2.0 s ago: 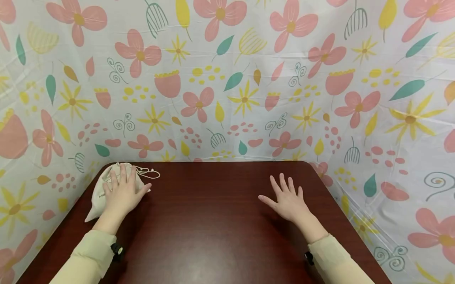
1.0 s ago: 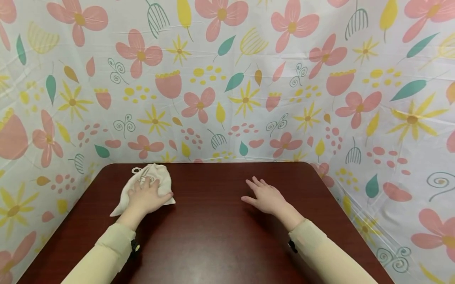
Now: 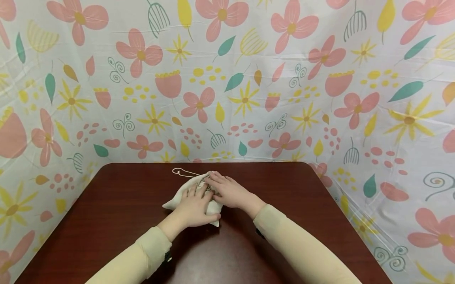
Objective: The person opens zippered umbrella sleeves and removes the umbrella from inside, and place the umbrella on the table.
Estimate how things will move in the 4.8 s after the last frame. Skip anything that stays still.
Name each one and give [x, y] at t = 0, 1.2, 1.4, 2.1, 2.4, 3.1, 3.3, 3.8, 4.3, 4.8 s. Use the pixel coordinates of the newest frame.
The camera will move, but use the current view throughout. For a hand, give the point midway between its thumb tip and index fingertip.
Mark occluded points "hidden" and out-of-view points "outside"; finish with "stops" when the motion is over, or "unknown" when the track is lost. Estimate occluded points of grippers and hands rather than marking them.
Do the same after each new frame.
beige cloth drawstring bag: [196, 196] [205, 189] [206, 188] [211, 185] [213, 185] [212, 185] stops
left hand: [224, 202] [195, 191] [197, 189] [210, 186] [213, 186] [217, 206] [215, 206] [214, 205] [212, 204] [222, 200]
right hand: [216, 187] [229, 198] [227, 202] [225, 202] [226, 203] [226, 206] [226, 206] [229, 203] stops

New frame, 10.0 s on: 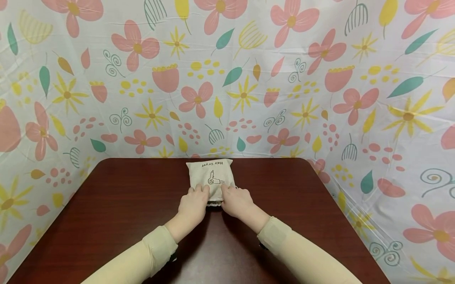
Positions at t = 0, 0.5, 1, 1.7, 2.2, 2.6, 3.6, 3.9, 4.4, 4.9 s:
left hand: [211, 197] [210, 199] [209, 201] [209, 201] [209, 202] [211, 200] [207, 204] [205, 200] [202, 204] [200, 199]
right hand: [232, 196] [234, 197] [235, 197] [235, 197] [236, 196] [237, 197] [246, 196] [247, 198] [249, 197] [250, 192]

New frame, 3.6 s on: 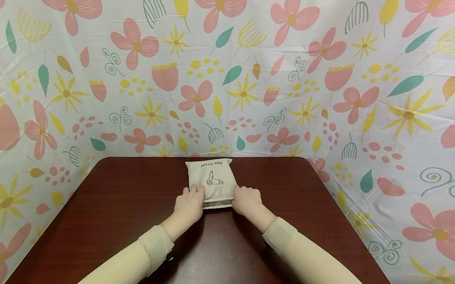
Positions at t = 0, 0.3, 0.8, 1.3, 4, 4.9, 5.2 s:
left hand: [206, 203] [204, 199] [202, 203] [200, 198] [207, 179] [202, 182] [197, 182]

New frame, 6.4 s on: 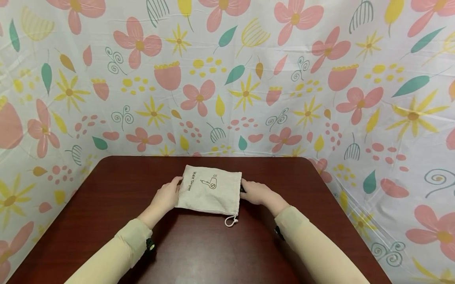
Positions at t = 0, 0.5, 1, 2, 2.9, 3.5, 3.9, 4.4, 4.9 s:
left hand: [189, 182] [188, 182] [186, 186] [191, 186] [195, 195] unknown
right hand: [246, 186] [246, 185] [248, 186] [249, 191] [248, 195] [250, 198] [250, 200] [249, 201] [251, 196]

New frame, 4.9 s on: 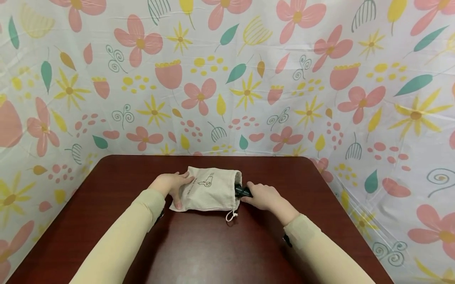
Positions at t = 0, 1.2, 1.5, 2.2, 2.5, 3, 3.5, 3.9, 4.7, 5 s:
right hand: [253, 195] [258, 189] [259, 191] [260, 193] [261, 194] [260, 191] [260, 187] [260, 186] [262, 189] [263, 191]

